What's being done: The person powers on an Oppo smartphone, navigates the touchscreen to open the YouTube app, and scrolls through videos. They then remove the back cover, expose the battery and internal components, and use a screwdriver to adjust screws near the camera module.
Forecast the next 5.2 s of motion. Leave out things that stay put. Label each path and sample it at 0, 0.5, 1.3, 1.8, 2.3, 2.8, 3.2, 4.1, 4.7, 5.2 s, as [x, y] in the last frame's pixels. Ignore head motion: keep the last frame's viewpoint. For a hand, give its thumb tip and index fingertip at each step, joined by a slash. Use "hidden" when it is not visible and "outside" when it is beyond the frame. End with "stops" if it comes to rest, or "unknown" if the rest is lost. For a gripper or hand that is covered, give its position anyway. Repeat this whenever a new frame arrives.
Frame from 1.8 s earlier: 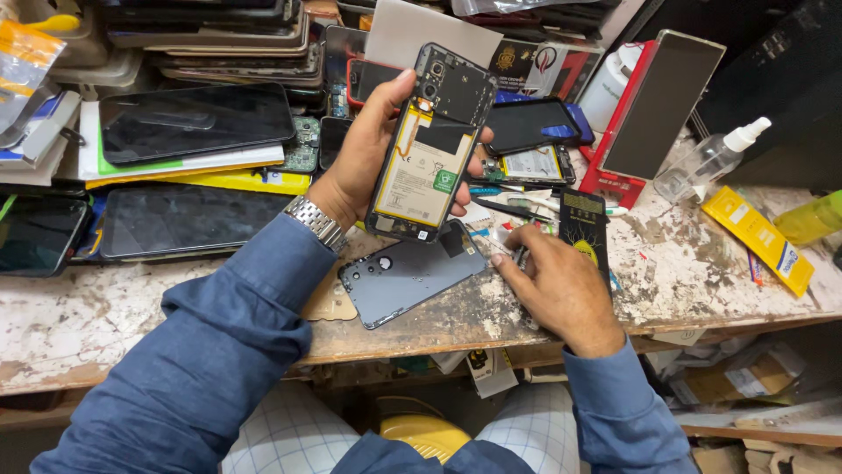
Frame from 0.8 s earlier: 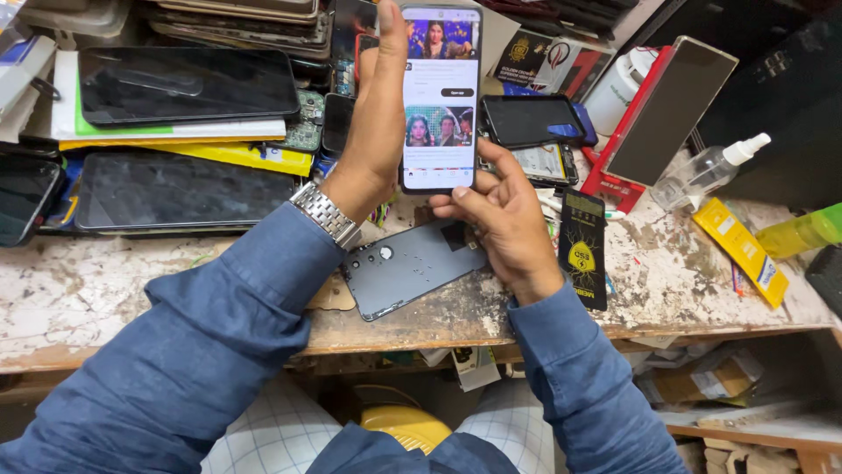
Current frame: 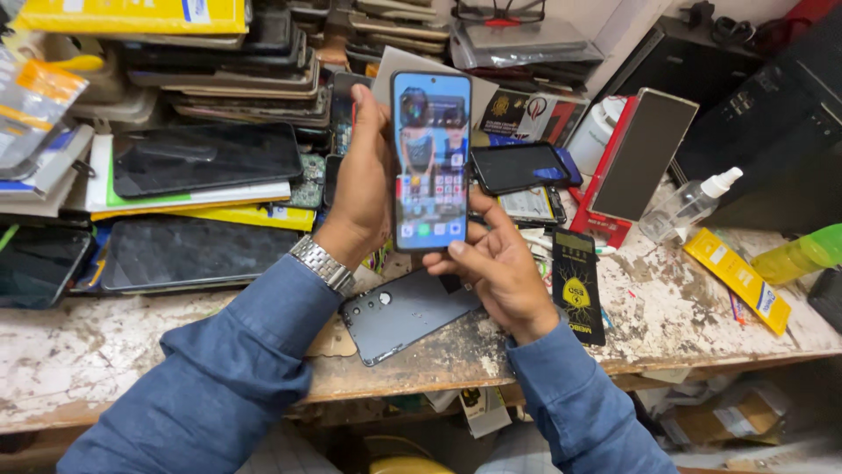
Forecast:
smartphone with exposed battery: [432, 162] [416, 170] [425, 174] [426, 174] [442, 159] [430, 166] [414, 176] [414, 176] [417, 174] [438, 176]
left hand: [359, 91]/[440, 106] [351, 82]/[455, 113] [360, 82]/[463, 118] [361, 84]/[464, 121] [393, 112]/[476, 128] [358, 94]/[469, 125] [334, 95]/[467, 139] [335, 95]/[459, 124] [347, 90]/[448, 106] [377, 110]/[425, 112]
right hand: [455, 245]/[458, 194] [447, 261]/[444, 210] [445, 263]/[441, 218] [445, 262]/[442, 215] [460, 257]/[456, 199] [451, 259]/[445, 208] [447, 264]/[438, 215] [459, 245]/[448, 202] [407, 289]/[425, 241] [469, 252]/[466, 218]

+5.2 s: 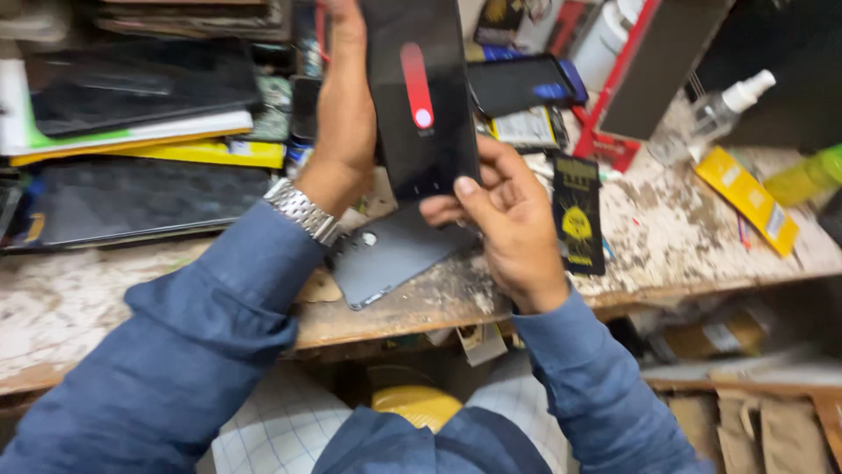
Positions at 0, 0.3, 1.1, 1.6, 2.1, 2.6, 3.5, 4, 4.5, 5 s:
smartphone with exposed battery: [421, 90] [403, 117] [422, 129] [392, 195] [378, 236] [371, 248] [381, 242] [383, 249] [386, 246] [385, 253]
grey precision screwdriver: hidden hidden [539, 232] [557, 185] [506, 199] [461, 221] [463, 210] [468, 206] [474, 202] [479, 198]
left hand: outside/[401, 6] [415, 51]/[427, 58] [406, 18]/[499, 75] [368, 80]/[453, 132] [329, 141]/[420, 150] [317, 157]/[405, 167] [342, 154]/[411, 180] [345, 158]/[418, 189] [347, 157]/[427, 185] [343, 165]/[417, 197]
right hand: [461, 182]/[457, 142] [463, 211]/[463, 184] [551, 231]/[537, 213] [547, 189]/[548, 174] [519, 204]/[534, 192] [473, 224]/[484, 211] [468, 200]/[475, 180] [467, 211]/[472, 186] [462, 218]/[480, 174] [473, 200]/[482, 195]

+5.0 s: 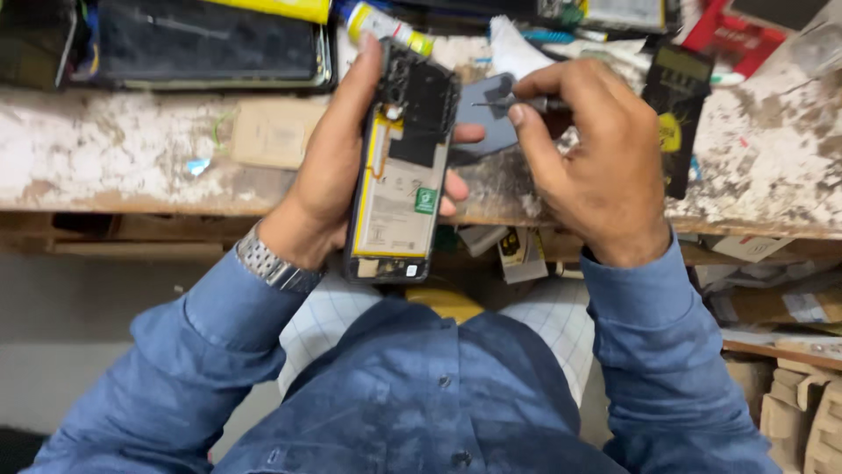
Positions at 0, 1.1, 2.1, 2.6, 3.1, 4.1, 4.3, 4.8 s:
smartphone with exposed battery: [403, 162] [411, 179] [410, 173] [406, 169] [406, 162] [399, 172] [412, 181] [414, 181]
grey precision screwdriver: [529, 104] [483, 143] [476, 130] [483, 123] [493, 117] [542, 106] [506, 128] [484, 138]
left hand: [356, 40]/[451, 96] [370, 67]/[469, 93] [366, 53]/[459, 99] [361, 47]/[456, 91] [363, 46]/[454, 94] [354, 59]/[446, 86] [373, 65]/[465, 106] [366, 65]/[471, 87]
right hand: [520, 106]/[534, 100] [492, 154]/[497, 130] [481, 130]/[487, 97] [488, 133]/[493, 98] [484, 121]/[506, 78] [539, 113]/[539, 93] [500, 139]/[498, 116] [491, 151]/[505, 118]

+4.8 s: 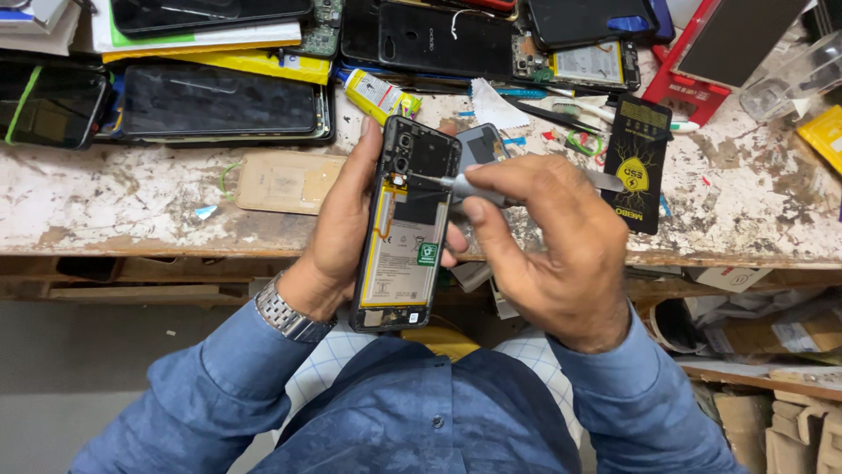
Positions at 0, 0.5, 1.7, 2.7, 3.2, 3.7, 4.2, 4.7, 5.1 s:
grey precision screwdriver: [467, 188] [448, 188] [450, 174] [487, 158] [510, 173] [489, 161] [496, 157] [489, 157] [492, 149]
left hand: [362, 122]/[456, 140] [370, 127]/[457, 132] [372, 120]/[450, 128] [359, 119]/[438, 144] [366, 124]/[448, 152] [367, 127]/[454, 126] [373, 133]/[454, 131] [370, 131]/[452, 128] [365, 127]/[446, 124]
right hand: [474, 199]/[484, 172] [450, 204]/[456, 173] [461, 170]/[450, 136] [508, 173]/[500, 153] [510, 184]/[505, 164] [486, 171]/[493, 150] [464, 183]/[501, 118] [490, 159]/[511, 118] [481, 162]/[509, 100]

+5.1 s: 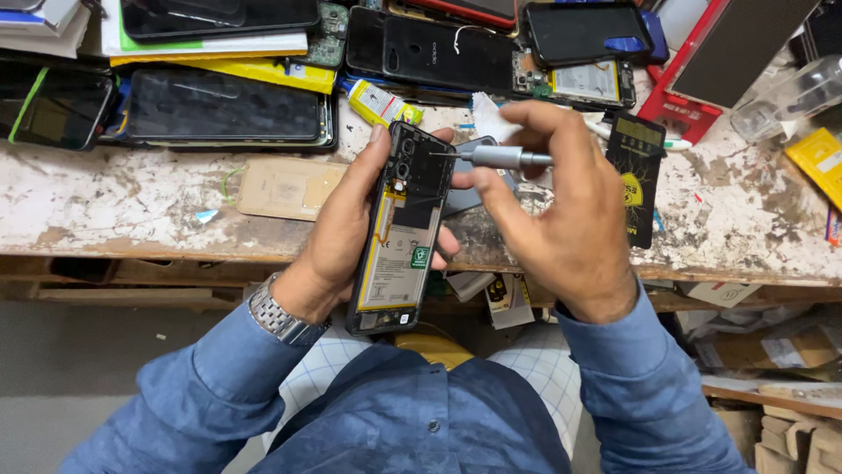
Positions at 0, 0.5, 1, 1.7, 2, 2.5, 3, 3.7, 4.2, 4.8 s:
grey precision screwdriver: [495, 157] [482, 166] [498, 183] [499, 173] [488, 173] [496, 172] [499, 163] [499, 164] [506, 163] [500, 165]
left hand: [370, 132]/[448, 131] [358, 134]/[439, 150] [359, 142]/[443, 163] stops
right hand: [483, 169]/[512, 110] [492, 175]/[493, 158] [499, 192]/[499, 171] [496, 172]/[501, 157] [484, 189]/[487, 158] [481, 188]/[504, 141] [479, 171]/[510, 123] [497, 156]/[514, 122] [495, 161]/[525, 106] [505, 144]/[507, 132]

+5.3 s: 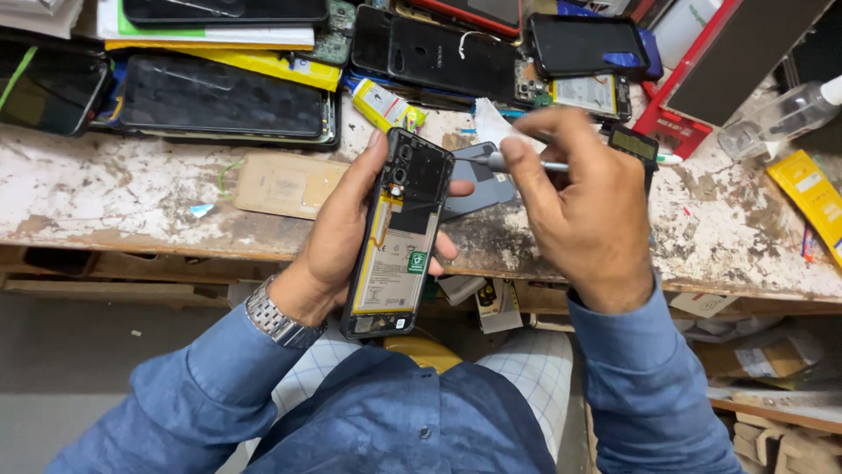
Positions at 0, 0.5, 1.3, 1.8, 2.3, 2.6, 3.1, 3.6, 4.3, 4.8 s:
grey precision screwdriver: [508, 162] [528, 166] [504, 179] [496, 168] [500, 167] [505, 166] [499, 166] [530, 162] [485, 159] [478, 156]
left hand: [368, 137]/[450, 160] [361, 132]/[443, 159] [366, 134]/[444, 159] [366, 132]/[447, 156] [369, 135]/[451, 159] [367, 134]/[448, 157] [363, 131]/[445, 156] [357, 130]/[439, 153] [365, 134]/[441, 128] [369, 136]/[443, 130]
right hand: [514, 146]/[523, 133] [515, 172]/[520, 154] [492, 184]/[496, 162] [492, 166]/[492, 148] [513, 157]/[512, 143] [498, 170]/[514, 115] [507, 165]/[515, 138] [525, 165]/[523, 151] [482, 163]/[487, 144] [475, 152]/[487, 122]

